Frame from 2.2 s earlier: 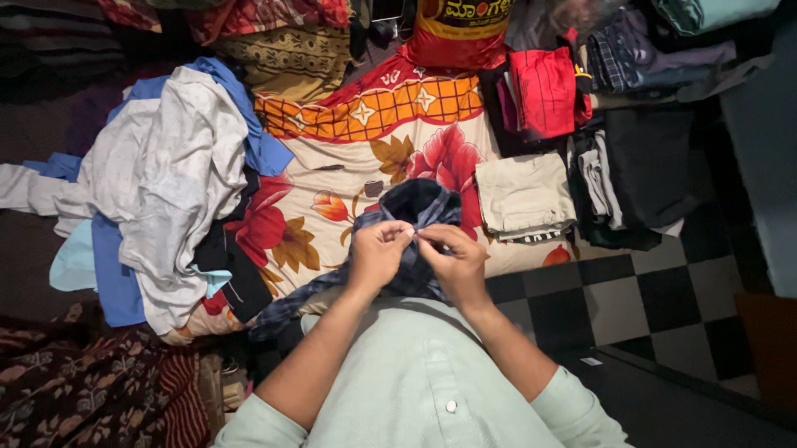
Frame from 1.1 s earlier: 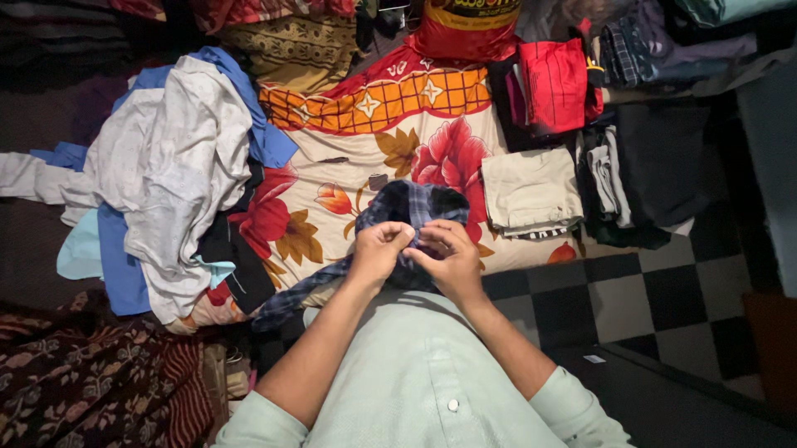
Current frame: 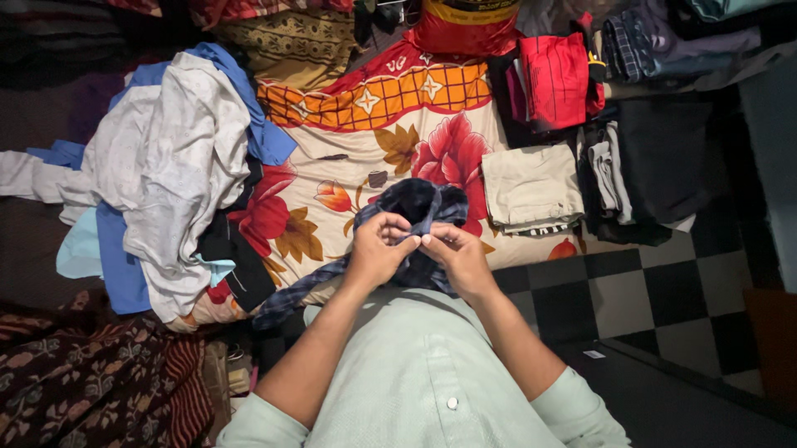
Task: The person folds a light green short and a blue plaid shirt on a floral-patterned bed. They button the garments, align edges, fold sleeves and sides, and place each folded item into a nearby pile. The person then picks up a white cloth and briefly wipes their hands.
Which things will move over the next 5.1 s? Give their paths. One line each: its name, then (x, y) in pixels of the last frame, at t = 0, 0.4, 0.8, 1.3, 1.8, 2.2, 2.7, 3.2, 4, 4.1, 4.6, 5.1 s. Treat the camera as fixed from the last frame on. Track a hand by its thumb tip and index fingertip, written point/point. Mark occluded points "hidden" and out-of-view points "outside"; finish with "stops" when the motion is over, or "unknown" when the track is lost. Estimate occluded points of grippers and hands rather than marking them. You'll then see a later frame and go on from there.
blue plaid shirt: (411, 230) (414, 227) (415, 227) (414, 225) (424, 239) (429, 204) (409, 117) (413, 44) (378, 207) (395, 249) (385, 204) (366, 145)
left hand: (417, 239)/(408, 227) (416, 237)/(410, 237) (414, 237)/(416, 237) (414, 228)/(421, 230) (407, 253)/(409, 238) (387, 238)/(382, 201) (236, 54)/(236, 20) (199, 12)/outside (244, 263)/(252, 260) (227, 288)/(240, 284) (258, 89)/(242, 90) (351, 240)/(342, 222)
right hand: (429, 241)/(425, 237) (427, 248)/(425, 240) (420, 247)/(422, 239) (421, 240)/(422, 231) (444, 204)/(437, 189) (503, 144)/(490, 132) (627, 60)/(645, 17) outside (551, 231)/(531, 230) (605, 244)/(578, 235) (530, 73)/(528, 66) (427, 211)/(443, 184)

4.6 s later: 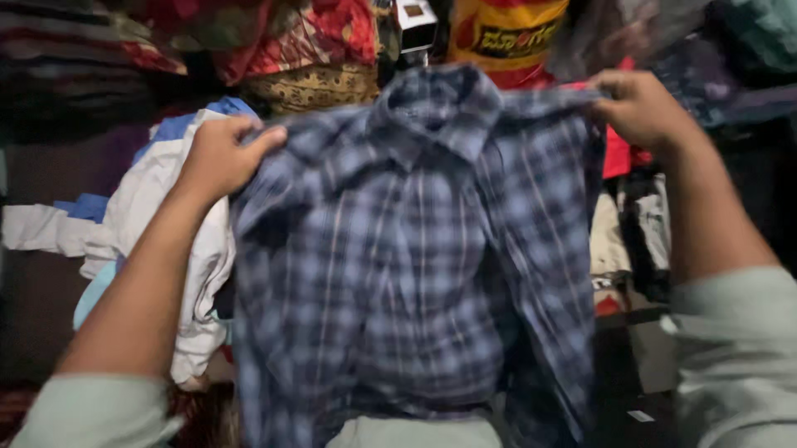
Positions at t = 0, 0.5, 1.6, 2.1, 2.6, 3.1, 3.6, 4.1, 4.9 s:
blue plaid shirt: (417, 255) (391, 175) (393, 185) (401, 182) (398, 185) (386, 192) (382, 176) (412, 166) (391, 177)
left hand: (281, 131)/(263, 132) (373, 277)/(364, 257) (278, 304)/(262, 299) (312, 262)/(309, 256) (369, 277)/(366, 269) (320, 293)/(325, 286) (368, 259)/(365, 246) (395, 115)/(395, 110) unknown
right hand: (584, 110)/(581, 102) (455, 246)/(473, 217) (535, 261)/(539, 257) (526, 266)/(538, 266) (442, 296)/(446, 289) (465, 286)/(470, 281) (483, 303)/(485, 296) (435, 309)/(437, 302) (410, 297)/(412, 285)

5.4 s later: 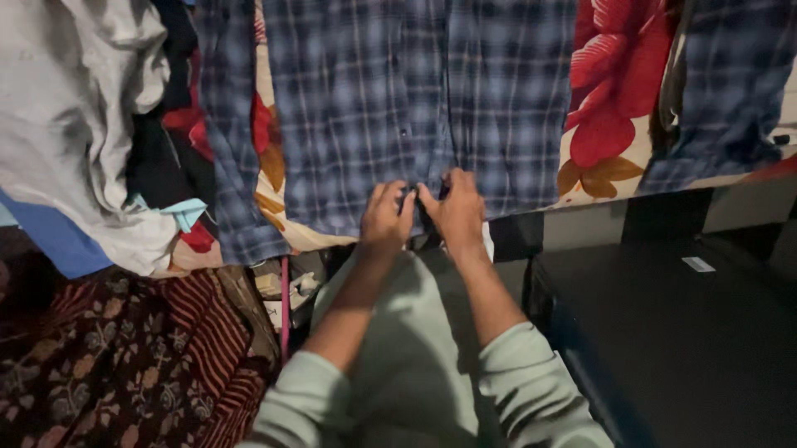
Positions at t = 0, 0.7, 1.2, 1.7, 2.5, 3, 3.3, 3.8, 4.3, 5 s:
blue plaid shirt: (423, 62) (431, 65) (428, 68) (436, 60) (437, 57) (435, 47) (439, 47) (445, 30) stops
left hand: (410, 197)/(404, 185) (431, 189)/(429, 186) (433, 188)/(434, 183) (438, 181)/(437, 176) (426, 185)/(415, 172) (410, 83)/(403, 71) (414, 88)/(405, 90) (440, 91)/(439, 89) (438, 86)/(439, 70) (440, 84)/(437, 77)
right hand: (428, 186)/(446, 181) (442, 189)/(443, 187) (443, 190)/(446, 185) (447, 187)/(446, 177) (443, 195)/(440, 197) (437, 99)/(459, 86) (445, 94)/(461, 86) (456, 103)/(459, 105) (451, 94)/(459, 84) (442, 98)/(446, 86)

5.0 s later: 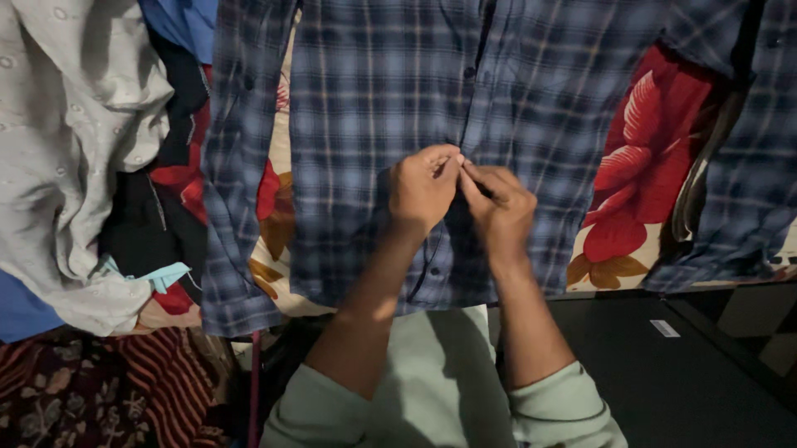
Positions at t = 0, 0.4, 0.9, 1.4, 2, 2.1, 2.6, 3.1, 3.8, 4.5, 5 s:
blue plaid shirt: (461, 106) (465, 101) (467, 131) (472, 138) (474, 135) (475, 136) (469, 134) (465, 145) (464, 177) (496, 227) (469, 288)
left hand: (459, 156)/(455, 148) (455, 153)/(441, 139) (458, 96)/(462, 91) (470, 83)/(462, 81) (487, 86)/(484, 85) (486, 86)/(483, 85) (482, 82)/(480, 81) (467, 88)/(473, 102) (389, 29)/(374, 6) (326, 8)/outside (311, 144)/(320, 60)
right hand: (464, 173)/(469, 161) (467, 166)/(467, 162) (486, 108)/(487, 106) (510, 91)/(514, 89) (498, 95)/(501, 92) (499, 94)/(500, 93) (497, 99)/(495, 90) (475, 109)/(480, 99) (671, 69)/(701, 55) outside (749, 257)/(731, 213)

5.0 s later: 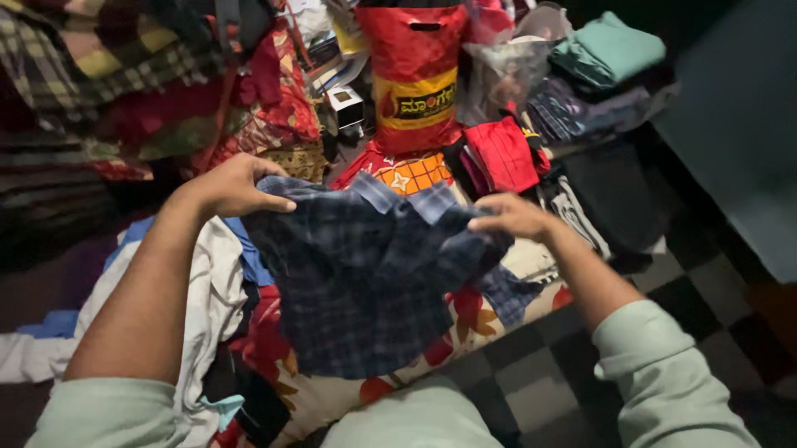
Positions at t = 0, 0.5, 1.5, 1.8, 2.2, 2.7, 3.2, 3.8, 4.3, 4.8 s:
blue plaid shirt: (367, 274) (620, 111) (476, 222) (529, 236) (389, 305) (356, 302) (361, 313) (385, 286) (387, 274) (378, 262)
left hand: (290, 212)/(288, 197) (323, 75)/(317, 61) (342, 84)/(350, 84) (309, 95)/(326, 88) (238, 248)/(254, 237) (296, 385)/(295, 367) (339, 300)/(336, 296) (370, 209)/(370, 201) (404, 248)/(407, 242) (427, 243)/(433, 240)
right hand: (476, 231)/(466, 220) (692, 158)/(694, 166) (693, 246)/(718, 246) (672, 341)/(690, 317) outside/(368, 442) (366, 435)/(364, 438) (464, 334)/(466, 345) (475, 323)/(477, 318) (442, 302)/(439, 292) (442, 256)/(447, 249)

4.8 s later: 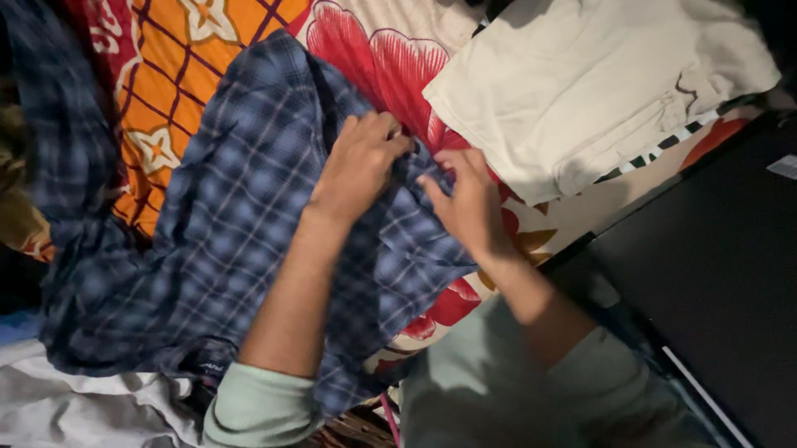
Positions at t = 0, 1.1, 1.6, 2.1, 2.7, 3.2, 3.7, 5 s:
blue plaid shirt: (268, 230) (250, 207) (279, 150) (269, 141) (193, 174) (209, 165) (305, 107) (176, 194)
left hand: (395, 152)/(411, 141) (279, 220)/(252, 207) (252, 294)/(224, 306) (295, 300)/(302, 312) (84, 291)/(84, 276) (116, 301)/(98, 298) (95, 301)/(98, 308) outside/(16, 324)
right hand: (430, 177)/(442, 162) (449, 250)/(452, 234) (431, 196)/(435, 161) (429, 209)/(422, 196) (437, 169)/(441, 165) (468, 161)/(466, 164) (512, 146)/(507, 155) (458, 134)/(462, 136)

